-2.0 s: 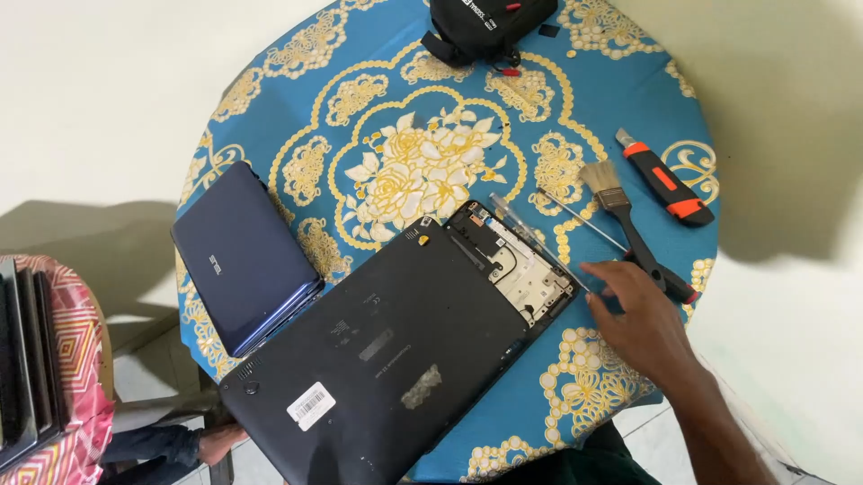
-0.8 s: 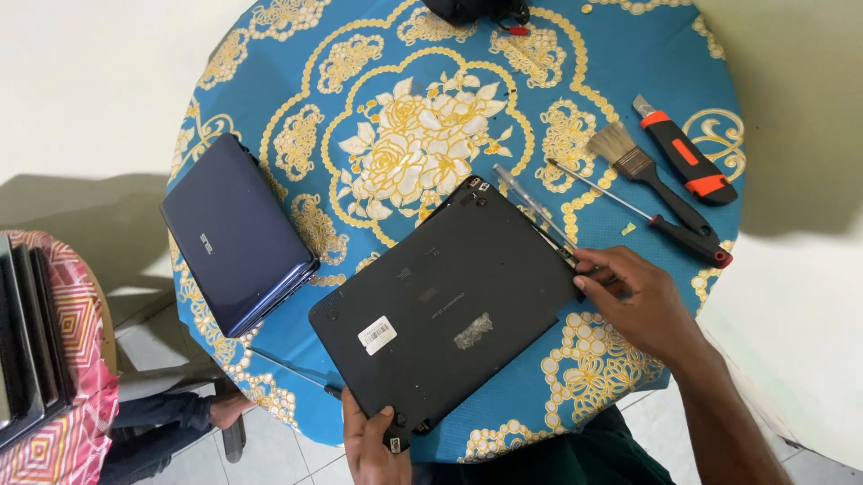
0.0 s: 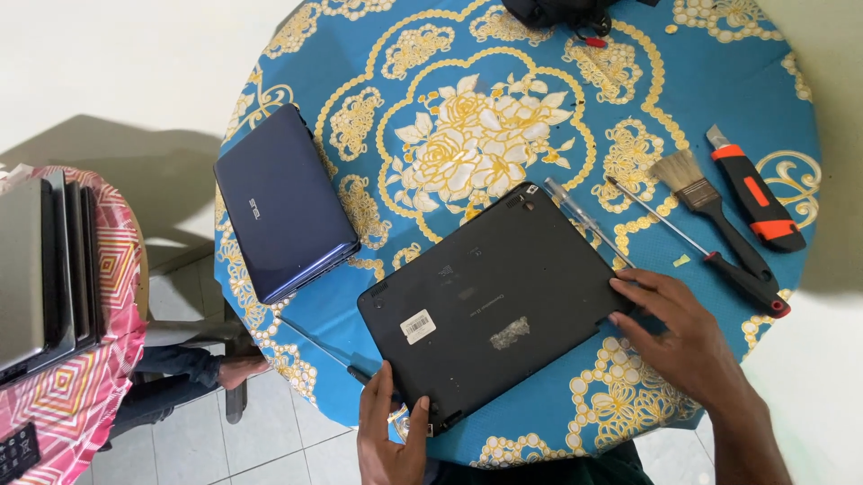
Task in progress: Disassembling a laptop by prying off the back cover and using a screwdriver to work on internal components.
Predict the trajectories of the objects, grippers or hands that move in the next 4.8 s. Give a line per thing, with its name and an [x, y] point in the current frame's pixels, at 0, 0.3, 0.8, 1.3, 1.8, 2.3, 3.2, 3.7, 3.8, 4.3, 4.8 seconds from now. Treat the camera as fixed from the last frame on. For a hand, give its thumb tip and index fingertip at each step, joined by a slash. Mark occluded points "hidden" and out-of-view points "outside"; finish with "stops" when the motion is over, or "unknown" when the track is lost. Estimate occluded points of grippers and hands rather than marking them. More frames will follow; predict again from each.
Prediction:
left hand: [420, 397]/[382, 363] [419, 398]/[384, 364] [413, 401]/[389, 363] [414, 403]/[386, 366] [410, 396]/[382, 365] [403, 392]/[377, 362] [406, 390]/[385, 361] [403, 392]/[377, 361] [401, 391]/[378, 362] [414, 398]/[393, 366] [414, 405]/[399, 368]
right hand: [617, 323]/[612, 281] [612, 314]/[604, 273] [608, 313]/[603, 271] [621, 308]/[613, 279] [615, 302]/[607, 280] [611, 304]/[604, 283] [614, 302]/[608, 286] [617, 300]/[613, 288] [620, 302]/[616, 289] [624, 299]/[618, 283] [634, 298]/[630, 285]

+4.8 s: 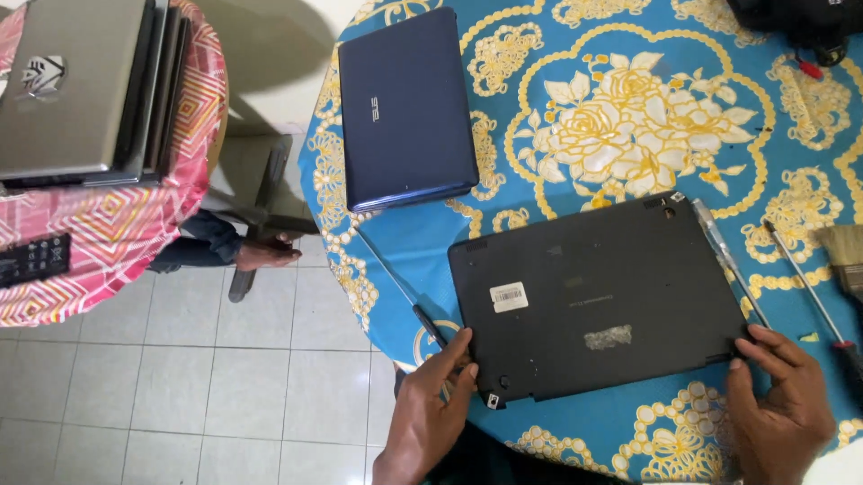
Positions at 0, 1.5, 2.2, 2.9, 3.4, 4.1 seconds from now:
black laptop back cover: [593, 299] [573, 294] [579, 290] [594, 291] [572, 300] [586, 290]
left hand: [473, 370]/[463, 328] [494, 385]/[516, 300] [452, 282]/[454, 238] [452, 281]/[462, 240] [468, 272]/[476, 235] [394, 254]/[388, 223]
right hand: [741, 356]/[744, 341] [736, 340]/[732, 313] [732, 338]/[725, 300] [697, 300]/[709, 261] [833, 329]/[841, 308] [653, 325]/[648, 301]

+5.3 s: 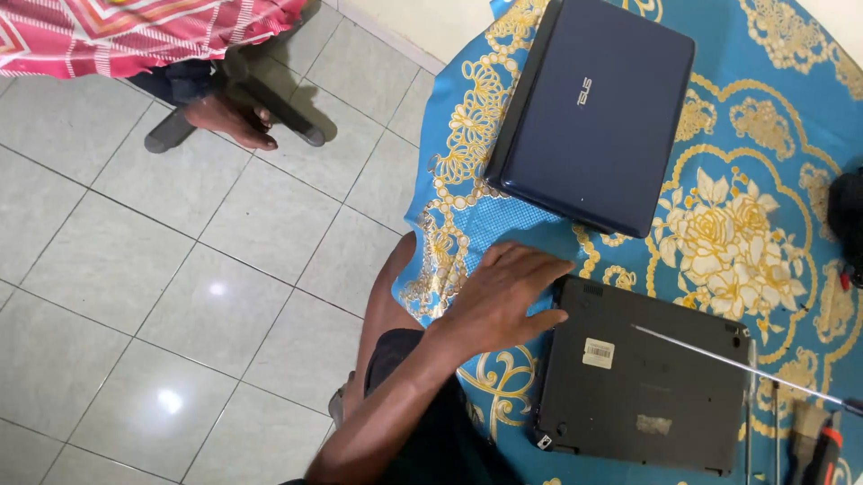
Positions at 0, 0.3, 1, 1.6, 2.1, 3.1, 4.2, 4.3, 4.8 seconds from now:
long screwdriver with black handle and blue cap: [703, 340] [751, 344] [711, 361] [694, 342] [696, 335] [653, 281] [644, 241] [642, 239] [652, 242]
left hand: [563, 315]/[571, 270] [568, 316]/[568, 281] [567, 306]/[564, 275] [570, 302]/[568, 277] [572, 302]/[568, 278] [583, 308]/[576, 282] [796, 358]/[740, 243] [780, 306]/[727, 260] [807, 312]/[811, 264]

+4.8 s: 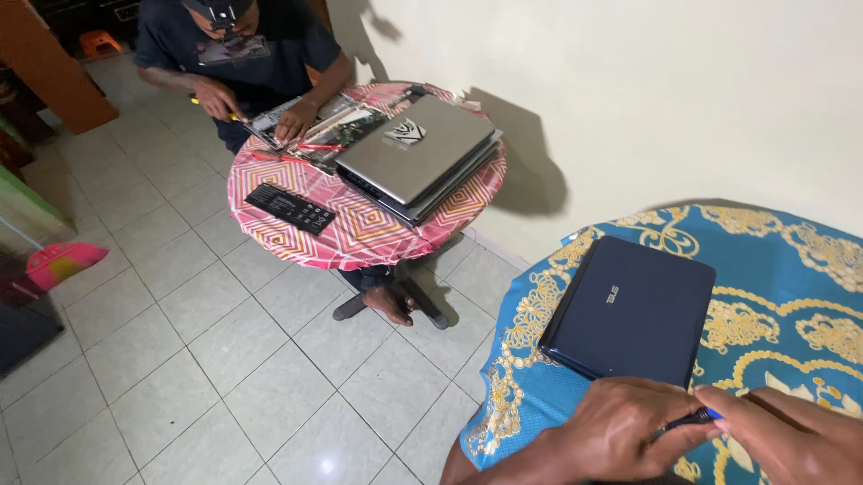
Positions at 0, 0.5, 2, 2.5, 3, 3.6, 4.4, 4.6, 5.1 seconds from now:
long screwdriver with black handle and blue cap: [685, 420] [673, 407] [702, 455] hidden hidden hidden outside outside outside
left hand: [706, 432]/[730, 408] [692, 428]/[679, 395] [715, 474]/[684, 475] [671, 447]/[669, 446] [646, 454]/[620, 451] [650, 447]/[597, 440] outside outside outside
right hand: outside/[701, 396] [757, 455]/[692, 382] [701, 472]/outside outside/[716, 482] outside [719, 468]/outside outside outside outside

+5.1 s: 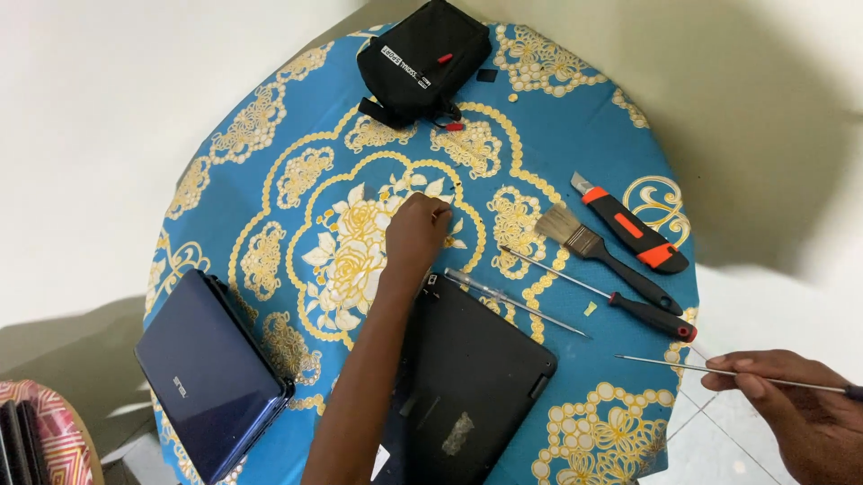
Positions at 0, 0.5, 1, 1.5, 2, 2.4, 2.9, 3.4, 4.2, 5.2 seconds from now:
long screwdriver with black handle and blue cap: [789, 383] [723, 371] [732, 382] [650, 391] outside outside outside [519, 447] [569, 410] [570, 484]
tiny screw: hidden hidden hidden hidden hidden outside outside outside [463, 438] [480, 464]
left hand: [444, 212]/[449, 220] [442, 213]/[440, 214] [456, 259]/[455, 262] [365, 476]/[358, 467] outside outside outside outside/[341, 481] outside/[386, 474] outside/[401, 465]
right hand: [752, 378]/[738, 369] [660, 371]/[655, 360] [673, 377]/[668, 367] [609, 387]/[607, 382] outside outside outside [493, 464]/[482, 452] [534, 424]/[531, 415] outside/[519, 477]

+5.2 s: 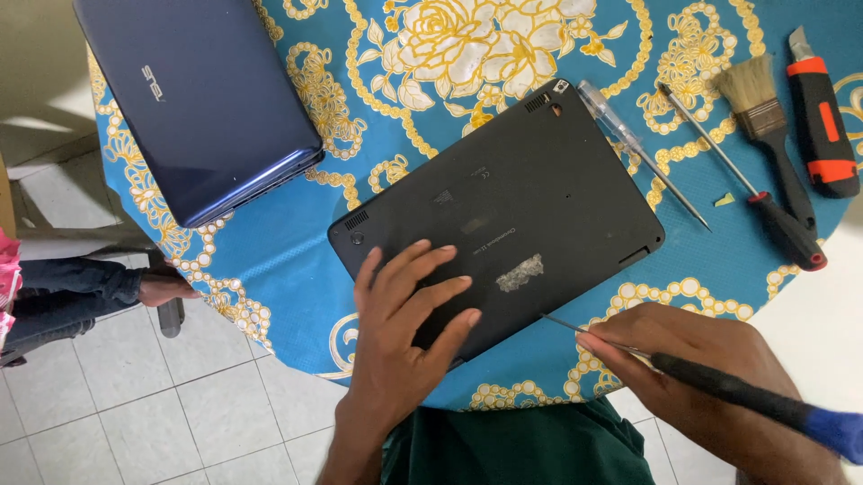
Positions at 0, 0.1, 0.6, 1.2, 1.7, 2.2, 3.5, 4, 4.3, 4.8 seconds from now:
long screwdriver with black handle and blue cap: [667, 364] [633, 372] [649, 422] [668, 457] [636, 431] [634, 448] [652, 401] [665, 311] [670, 271] [677, 219]
left hand: [475, 315]/[468, 287] [544, 374]/[532, 303] [622, 418]/[672, 382] outside/[666, 428] [650, 474]/[667, 407] [644, 450]/[676, 412] [622, 437]/[649, 374] [557, 339]/[573, 286] [541, 316]/[569, 297] [322, 310]/[353, 298]
right hand: [586, 357]/[590, 340] [566, 353]/[588, 359] [653, 404]/[647, 322] [616, 439]/[699, 436] outside/[655, 438] outside/[644, 451] [641, 446]/[668, 413] unknown

